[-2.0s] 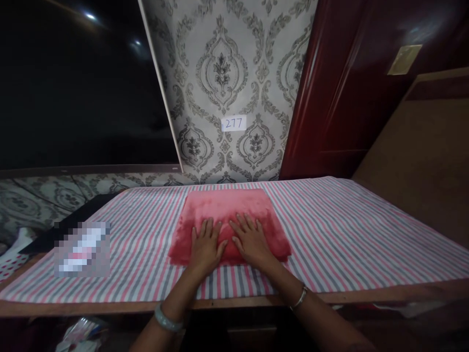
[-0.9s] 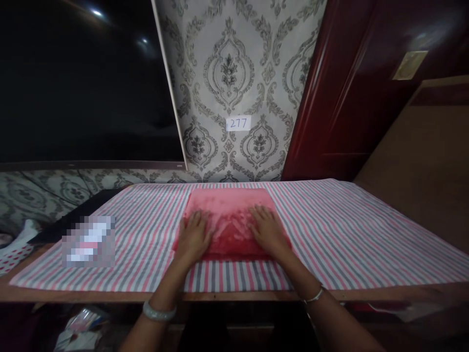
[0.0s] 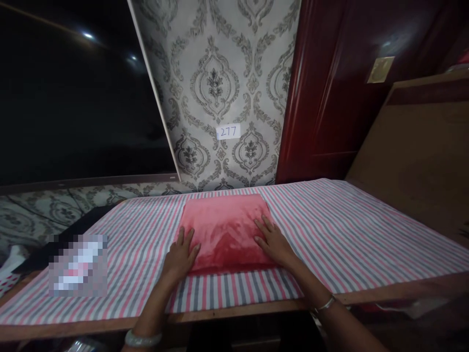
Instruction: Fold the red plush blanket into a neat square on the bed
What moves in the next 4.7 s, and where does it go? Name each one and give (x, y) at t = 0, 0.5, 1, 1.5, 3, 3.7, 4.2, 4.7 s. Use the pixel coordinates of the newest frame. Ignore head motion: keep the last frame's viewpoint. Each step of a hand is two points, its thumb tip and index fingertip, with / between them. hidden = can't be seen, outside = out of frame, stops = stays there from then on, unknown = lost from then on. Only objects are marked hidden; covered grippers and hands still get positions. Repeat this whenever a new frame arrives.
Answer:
left hand: (195, 245)/(191, 232) (222, 210)/(217, 198) (223, 215)/(218, 205) (223, 216)/(218, 206) (224, 216)/(218, 206) (209, 201)/(207, 197) (207, 200)/(205, 202) (202, 203)/(203, 203)
right hand: (256, 237)/(255, 221) (234, 210)/(236, 199) (233, 216)/(236, 203) (234, 216)/(236, 204) (234, 216)/(237, 204) (241, 201)/(243, 194) (240, 199)/(242, 197) (242, 202)/(244, 201)

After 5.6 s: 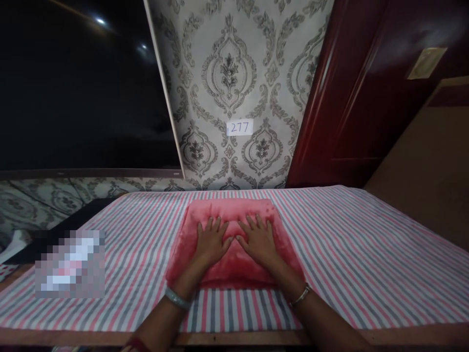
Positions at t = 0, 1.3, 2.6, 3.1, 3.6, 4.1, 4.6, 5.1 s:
left hand: (230, 237)/(228, 223) (231, 268)/(231, 246) (192, 263)/(193, 246) (174, 262)/(173, 265) unknown
right hand: (236, 236)/(238, 222) (240, 260)/(237, 241) (271, 265)/(268, 246) (294, 265)/(292, 258) (291, 267)/(289, 265) (300, 249)/(294, 261) (281, 234)/(275, 227) (285, 241)/(282, 236)

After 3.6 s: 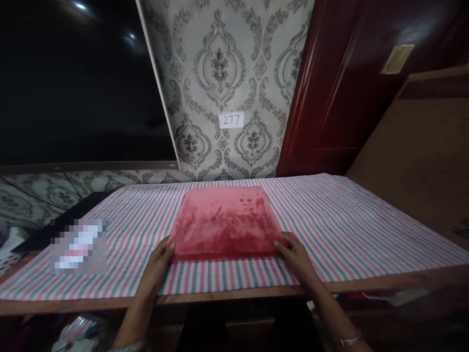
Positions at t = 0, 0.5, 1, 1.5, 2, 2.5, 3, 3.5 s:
right hand: (275, 240)/(274, 241) (282, 225)/(278, 237) (267, 215)/(262, 210) (271, 220)/(269, 217) (276, 239)/(268, 229) (283, 240)/(278, 236) (274, 223)/(267, 215) (258, 195)/(256, 191)

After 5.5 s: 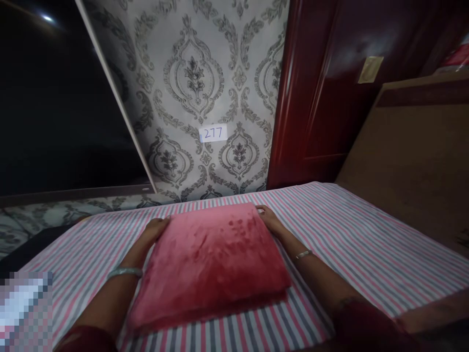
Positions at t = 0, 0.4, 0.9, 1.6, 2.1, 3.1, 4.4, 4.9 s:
red plush blanket: (213, 260) (215, 257) (215, 260) (216, 259) (212, 246) (210, 254) stops
right hand: (250, 212)/(253, 211) (266, 252)/(266, 250) (286, 286)/(280, 275) (284, 293)/(281, 255) (262, 197)/(260, 199) (269, 237)/(265, 231) (277, 290)/(272, 284) (281, 280)/(280, 285)

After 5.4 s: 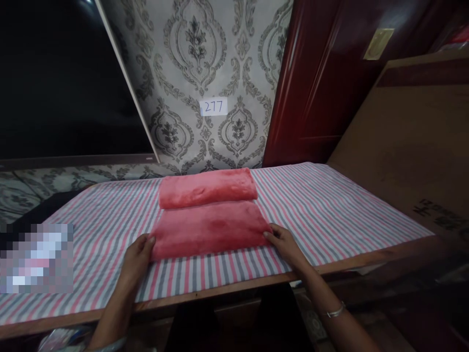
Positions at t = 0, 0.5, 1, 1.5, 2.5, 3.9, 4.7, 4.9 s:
right hand: (263, 233)/(262, 234) (263, 233)/(259, 229) (246, 207)/(245, 203) unknown

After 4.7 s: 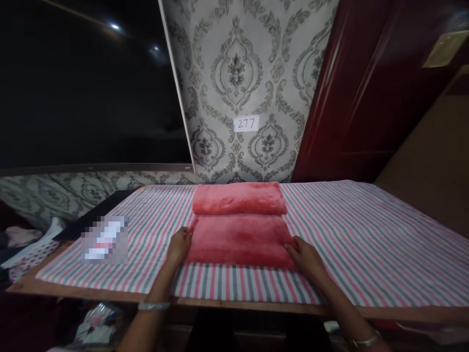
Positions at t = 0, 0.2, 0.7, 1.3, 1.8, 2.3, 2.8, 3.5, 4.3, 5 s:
right hand: (285, 243)/(289, 247) (290, 230)/(290, 228) (273, 193)/(276, 185) (279, 196)/(282, 183) (301, 244)/(291, 227) (302, 246)/(285, 228) (300, 250)/(284, 236) (265, 221)/(264, 203) (247, 234)/(247, 215) (235, 233)/(234, 214)

